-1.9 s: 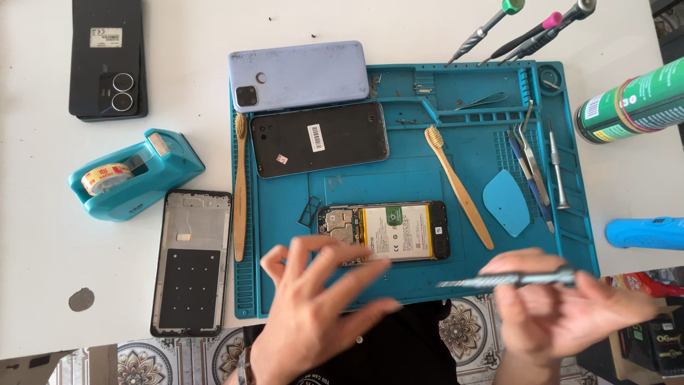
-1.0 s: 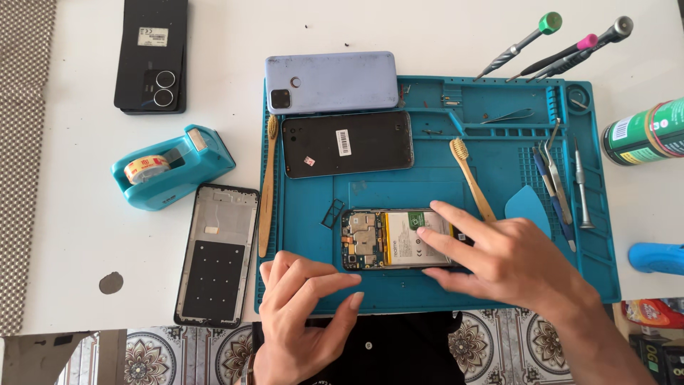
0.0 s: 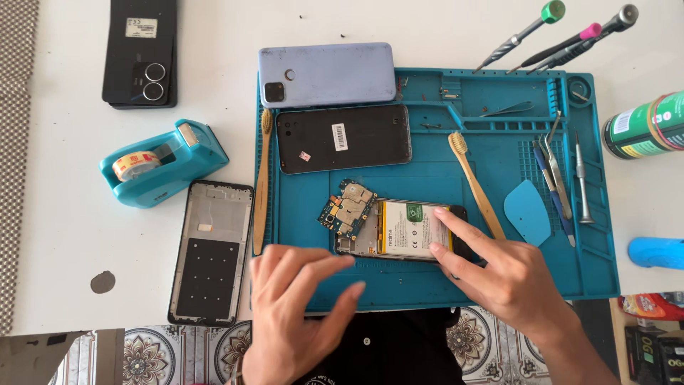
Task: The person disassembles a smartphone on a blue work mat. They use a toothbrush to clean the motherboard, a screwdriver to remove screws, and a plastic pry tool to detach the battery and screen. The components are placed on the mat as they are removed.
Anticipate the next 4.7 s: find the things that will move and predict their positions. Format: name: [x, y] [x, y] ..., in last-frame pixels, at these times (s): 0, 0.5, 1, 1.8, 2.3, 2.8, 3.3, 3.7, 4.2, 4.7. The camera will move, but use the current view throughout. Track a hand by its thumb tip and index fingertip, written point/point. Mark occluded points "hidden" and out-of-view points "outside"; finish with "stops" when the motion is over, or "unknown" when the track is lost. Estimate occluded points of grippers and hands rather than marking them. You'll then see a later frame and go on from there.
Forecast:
phone motherboard with metal shields: [348, 209] [353, 219] [355, 222] [392, 308] [423, 282] [413, 263] [407, 261] [381, 324] [393, 316] [376, 282]
dark gray precision screwdriver: hidden hidden hidden [469, 297] [484, 265] [477, 271] [471, 271] [473, 299] [477, 349] [447, 280]
left hand: [359, 284]/[344, 258] [357, 255]/[331, 206] [360, 250]/[334, 191] [352, 346]/[359, 352] [409, 333]/[386, 253] [381, 291]/[387, 270] [376, 289]/[361, 252] [359, 306]/[355, 311] [373, 304]/[361, 276] [359, 328]/[348, 256]
right hand: [445, 264]/[440, 250] [447, 270]/[438, 251] [447, 272]/[435, 249] [424, 297]/[431, 252] [460, 269]/[451, 282] [457, 269]/[441, 277] [443, 270]/[433, 273] [420, 344]/[414, 331] [428, 313]/[427, 302] [407, 310]/[397, 244]

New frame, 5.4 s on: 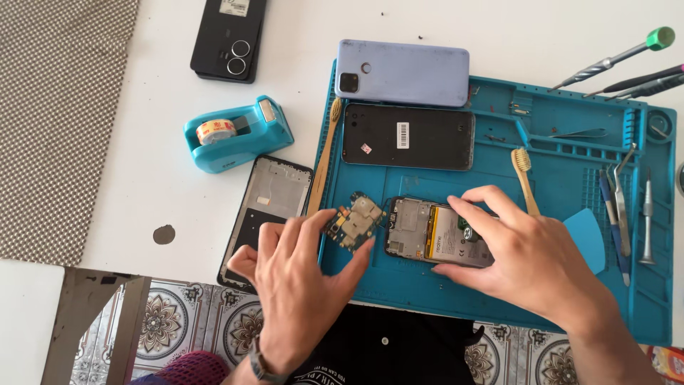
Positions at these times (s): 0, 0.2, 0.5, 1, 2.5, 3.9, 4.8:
opened smartphone chassis with battery: [449, 233] [455, 235] [469, 231] [445, 249] [443, 234] [436, 235] [412, 196]
phone motherboard with metal shields: [355, 221] [360, 215] [363, 203] stops
dark gray precision screwdriver: [470, 231] [475, 230] [494, 229] [545, 264] [496, 222] hidden [502, 224]
black speaker cover with white sticker: hidden hidden hidden [441, 321] [451, 312] [417, 321] [435, 268]
left hand: [369, 246]/[326, 212] [375, 236]/[329, 208] [381, 240]/[323, 190] [436, 274]/[438, 208] [421, 245]/[445, 199] [379, 216]/[460, 218] [387, 223]/[422, 180]
right hand: [437, 269]/[454, 200] [441, 269]/[463, 206] [453, 262]/[487, 210] [490, 266]/[509, 216] [483, 228]/[487, 204] [449, 265]/[493, 199] [444, 234]/[465, 212]

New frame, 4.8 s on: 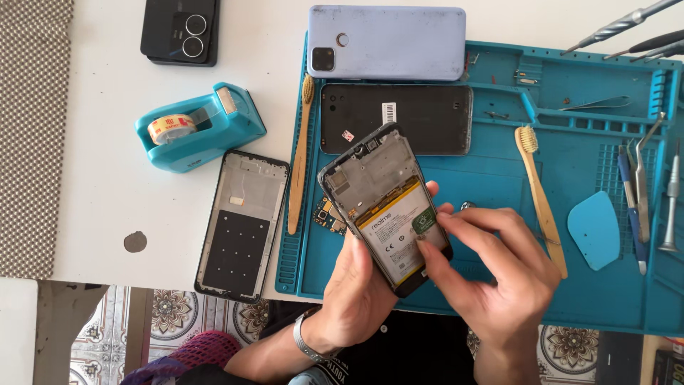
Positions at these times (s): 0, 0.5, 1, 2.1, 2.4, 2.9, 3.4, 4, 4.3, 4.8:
opened smartphone chassis with battery: [386, 210] [394, 209] [348, 224] [342, 228] [315, 222] [290, 235] [300, 230] [294, 241] stops
blue double-ended pry tool: [632, 207] [632, 207] [632, 207] [629, 190] [524, 262] [451, 270] [472, 288] [487, 312] [490, 316] [482, 324]
black speaker cover with white sticker: [423, 274] [423, 288] [406, 284] [392, 285] [379, 263] [361, 236] [366, 239] [372, 240] stops
left hand: [359, 240]/[402, 182] [394, 251]/[404, 187] [384, 252]/[382, 215] [363, 275]/[342, 170] [354, 258]/[306, 164] [341, 240]/[282, 179] [337, 238]/[288, 169] [353, 244]/[288, 180] [355, 245]/[291, 182] [357, 245]/[298, 185]
right hand: [430, 239]/[452, 216] [441, 223]/[447, 218] [586, 240]/[598, 225] [598, 227]/[623, 219] [484, 261]/[505, 249] [464, 279]/[446, 250] [483, 286]/[461, 260] [484, 301]/[477, 278] [487, 303]/[476, 281] [463, 300]/[457, 278]

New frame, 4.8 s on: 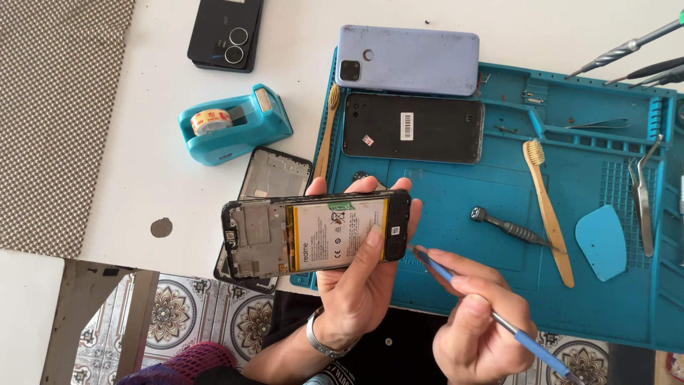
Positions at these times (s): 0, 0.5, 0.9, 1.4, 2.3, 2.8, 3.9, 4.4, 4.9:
opened smartphone chassis with battery: [317, 233] [337, 221] [336, 222] [319, 228] [292, 225] [268, 234] [362, 234] [412, 244] [389, 240]
blue double-ended pry tool: [496, 315] [505, 262] [575, 297] [519, 282] [460, 282] [464, 260] [528, 245] [538, 243] [585, 281]
black speaker cover with white sticker: [397, 227] [407, 238] [399, 240] [451, 241] [413, 271] [423, 238] [368, 181] stops
small blue charging board: hidden hidden [412, 219] [399, 221] [376, 218] [348, 223] [446, 268] [470, 307] [469, 267]
left hand: [375, 236]/[321, 178] [380, 236]/[340, 168] [381, 233]/[338, 169] [375, 237]/[323, 174] [350, 230]/[297, 169] [273, 261]/[263, 181] [387, 275]/[394, 188] [416, 283]/[445, 200] [445, 265]/[415, 193]
right hand: [477, 291]/[470, 273] [510, 254]/[481, 250] [511, 276]/[493, 262] [466, 262]/[468, 254] [446, 277]/[446, 261] [470, 248]/[460, 236] [517, 250]/[546, 193] [534, 251]/[545, 224] [578, 280]/[570, 268]

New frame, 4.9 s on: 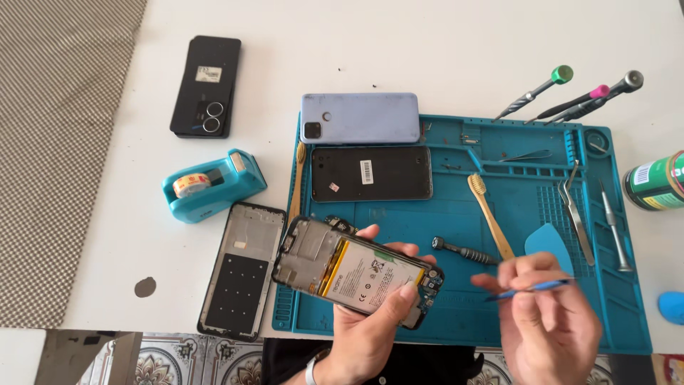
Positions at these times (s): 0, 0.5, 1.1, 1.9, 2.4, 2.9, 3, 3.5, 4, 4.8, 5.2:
blue double-ended pry tool: [528, 290] [517, 301] [506, 303] [503, 285] [506, 294] [567, 314] [508, 326] [473, 320] [554, 328] [518, 297] [512, 291]
small blue charging board: [430, 289] [423, 279] [420, 270] [423, 263] stops
left hand: [409, 289]/[377, 227] [401, 278]/[369, 225] [400, 273]/[363, 224] [403, 269]/[374, 224] [409, 276]/[363, 218] [416, 283]/[363, 219] [416, 285]/[363, 219] [417, 290]/[361, 219] [420, 286]/[368, 219] stops
right hand: [522, 289]/[515, 280] [481, 282]/[493, 280] [491, 284]/[473, 278] [493, 266]/[472, 272] [491, 272]/[469, 270] [520, 291]/[499, 283] [461, 293]/[464, 279] [452, 306]/[443, 280] [627, 346]/[546, 323] [507, 284]/[487, 283] [505, 278]/[482, 276]

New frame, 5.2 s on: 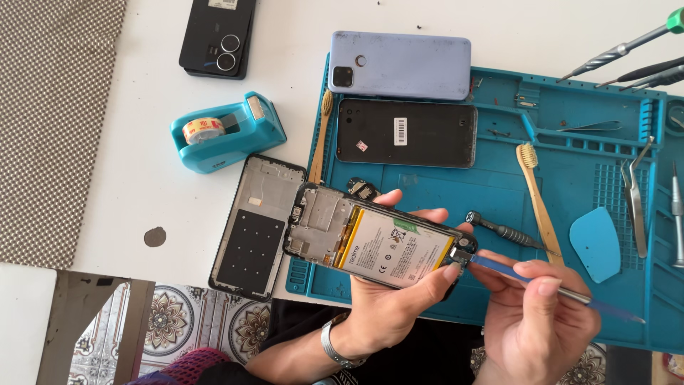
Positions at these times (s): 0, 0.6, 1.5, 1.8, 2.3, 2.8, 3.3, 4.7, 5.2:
opened smartphone chassis with battery: [379, 241] [378, 237] [411, 247] [437, 262] [376, 236] [364, 238] [344, 288] [273, 304] [275, 267]
blue double-ended pry tool: [556, 290] [613, 328] [579, 303] [594, 320] [480, 310] [454, 319] [479, 318] [498, 274] [425, 218]
small blue charging board: [462, 252] [457, 248] [460, 312] [452, 341] [442, 266] [435, 264] [422, 273] [436, 252] [387, 212]
left hand: [448, 274]/[400, 194] [444, 269]/[394, 187] [376, 239]/[451, 217] [360, 230]/[479, 239] [323, 275]/[409, 195] [310, 280]/[394, 192] [291, 338]/[377, 221] [230, 361]/[282, 253] [215, 324]/[293, 215]
right hand: [550, 275]/[520, 269] [599, 307]/[548, 288] [514, 283]/[529, 263] [536, 296]/[534, 277] [434, 287]/[458, 244] [422, 284]/[454, 248] [415, 301]/[437, 260] [440, 262]/[442, 252] [392, 217]/[405, 203]

